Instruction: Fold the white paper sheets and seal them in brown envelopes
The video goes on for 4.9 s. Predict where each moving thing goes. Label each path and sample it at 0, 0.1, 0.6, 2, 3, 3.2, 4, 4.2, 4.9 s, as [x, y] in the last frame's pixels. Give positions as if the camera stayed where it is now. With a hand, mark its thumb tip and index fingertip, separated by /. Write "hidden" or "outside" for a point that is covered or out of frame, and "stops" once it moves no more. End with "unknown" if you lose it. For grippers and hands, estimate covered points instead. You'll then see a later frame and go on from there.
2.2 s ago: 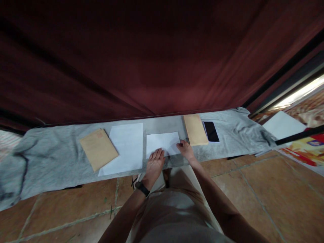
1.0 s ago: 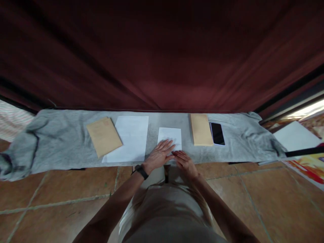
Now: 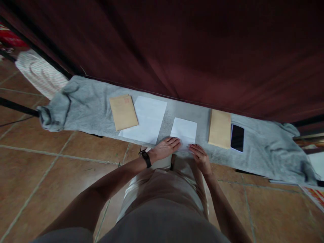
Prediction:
folded white paper sheet: [183, 136] [183, 136] [184, 131] [184, 127] stops
left hand: [173, 149]/[181, 147] [172, 149]/[180, 146] [173, 140]/[173, 140] [175, 124]/[172, 126] [176, 122]/[173, 121] stops
right hand: [193, 153]/[188, 148] [194, 153]/[188, 148] [195, 146]/[191, 145] [195, 130]/[196, 134] [196, 128]/[196, 133] [196, 128]/[196, 134] [193, 133]/[193, 129] [188, 134]/[188, 127] [187, 133]/[188, 126]

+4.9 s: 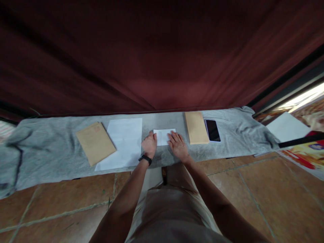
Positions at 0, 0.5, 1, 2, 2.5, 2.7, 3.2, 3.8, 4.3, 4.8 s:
left hand: [155, 135]/[152, 136] [155, 135]/[152, 135] [159, 138]/[159, 135] [164, 151]/[161, 141] [161, 150]/[158, 140] [159, 150]/[155, 139] [171, 142]/[170, 133] [161, 140]/[157, 131] [173, 143]/[174, 136] [173, 143]/[174, 135]
right hand: [169, 143]/[168, 135] [169, 142]/[169, 135] [169, 142]/[168, 135] [160, 144]/[158, 137] [166, 145]/[166, 136] [169, 145]/[170, 136] [174, 144]/[173, 136] [177, 143]/[177, 135] stops

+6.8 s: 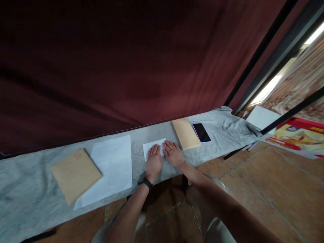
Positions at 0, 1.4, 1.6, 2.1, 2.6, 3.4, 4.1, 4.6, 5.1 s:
folded white paper sheet: [155, 149] [155, 150] [155, 151] [153, 141] [156, 147] [160, 154] stops
left hand: [158, 155]/[160, 147] [156, 165]/[154, 156] [158, 161]/[156, 153] [150, 142]/[153, 141] [148, 150]/[147, 148] [151, 161]/[145, 148] [151, 161]/[149, 153] [167, 162]/[158, 151] [161, 162]/[152, 152]
right hand: [165, 151]/[162, 145] [167, 147]/[167, 144] [167, 147]/[166, 148] [163, 139]/[161, 141] [164, 147]/[165, 148] [171, 150]/[171, 145] [158, 160]/[155, 152] [161, 163]/[157, 152] [163, 156]/[163, 147]

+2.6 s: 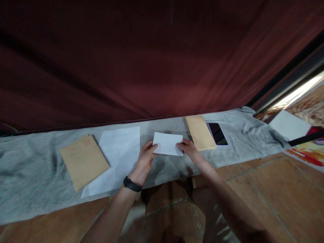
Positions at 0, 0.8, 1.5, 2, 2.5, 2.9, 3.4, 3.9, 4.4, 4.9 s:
folded white paper sheet: [168, 144] [171, 151] [169, 152] stops
left hand: [160, 146]/[158, 144] [161, 157]/[155, 142] [161, 158]/[159, 149] [178, 161]/[169, 148] [171, 160]/[162, 148] [169, 163]/[164, 149] [168, 161]/[165, 150] [168, 158]/[166, 147] stops
right hand: [177, 145]/[177, 145] [182, 149]/[182, 143] [168, 157]/[165, 148] [171, 160]/[167, 148] [174, 154]/[174, 144] [178, 146]/[175, 140] [174, 149]/[172, 142] [169, 154]/[168, 145] [170, 153]/[171, 144] [171, 154]/[172, 144]

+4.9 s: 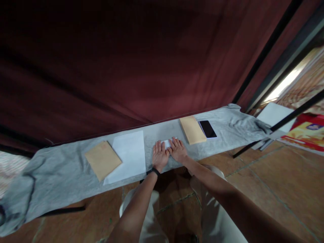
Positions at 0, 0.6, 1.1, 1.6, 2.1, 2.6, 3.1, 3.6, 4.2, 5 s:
left hand: [166, 150]/[163, 142] [163, 151]/[159, 144] [164, 152]/[163, 143] [165, 150]/[163, 144] [166, 153]/[164, 147] [165, 151]/[164, 146] [171, 145]/[168, 140] [168, 149]/[162, 142] [160, 153]/[157, 146] [158, 149]/[157, 145]
right hand: [169, 148]/[170, 140] [176, 147]/[176, 140] [166, 152]/[165, 146] [172, 146]/[172, 139] [172, 145]/[171, 138] [172, 144]/[171, 138] [168, 151]/[165, 143] [172, 147]/[171, 140] [176, 147]/[176, 139] [166, 157]/[163, 149]

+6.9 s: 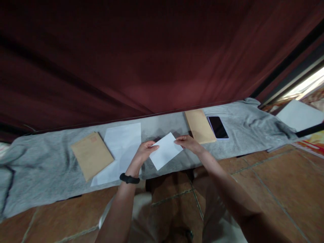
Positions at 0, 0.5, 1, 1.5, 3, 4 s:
folded white paper sheet: [166, 151] [161, 133] [161, 137] [162, 135] [167, 143] [167, 147]
right hand: [174, 141]/[176, 145] [172, 139]/[173, 138] [173, 137]/[175, 138] [175, 134]/[178, 136] [177, 141]/[177, 141] [167, 150]/[166, 141]

